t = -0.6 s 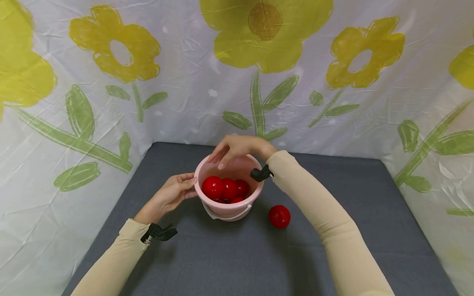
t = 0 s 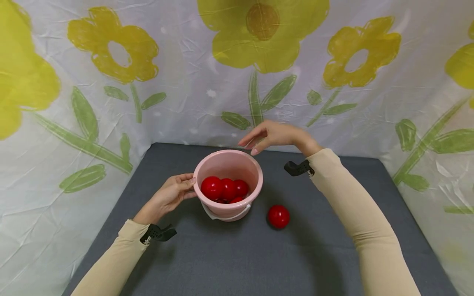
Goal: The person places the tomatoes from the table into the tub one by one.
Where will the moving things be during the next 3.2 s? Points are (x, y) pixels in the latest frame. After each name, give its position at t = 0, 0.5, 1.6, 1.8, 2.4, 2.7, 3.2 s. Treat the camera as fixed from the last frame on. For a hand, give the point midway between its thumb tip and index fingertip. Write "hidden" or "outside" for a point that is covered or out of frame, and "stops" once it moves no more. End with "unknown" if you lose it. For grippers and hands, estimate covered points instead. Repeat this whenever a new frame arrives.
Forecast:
red tomato: (278, 216) (278, 216) (279, 217) (279, 217) (285, 185) (280, 170) (249, 154)

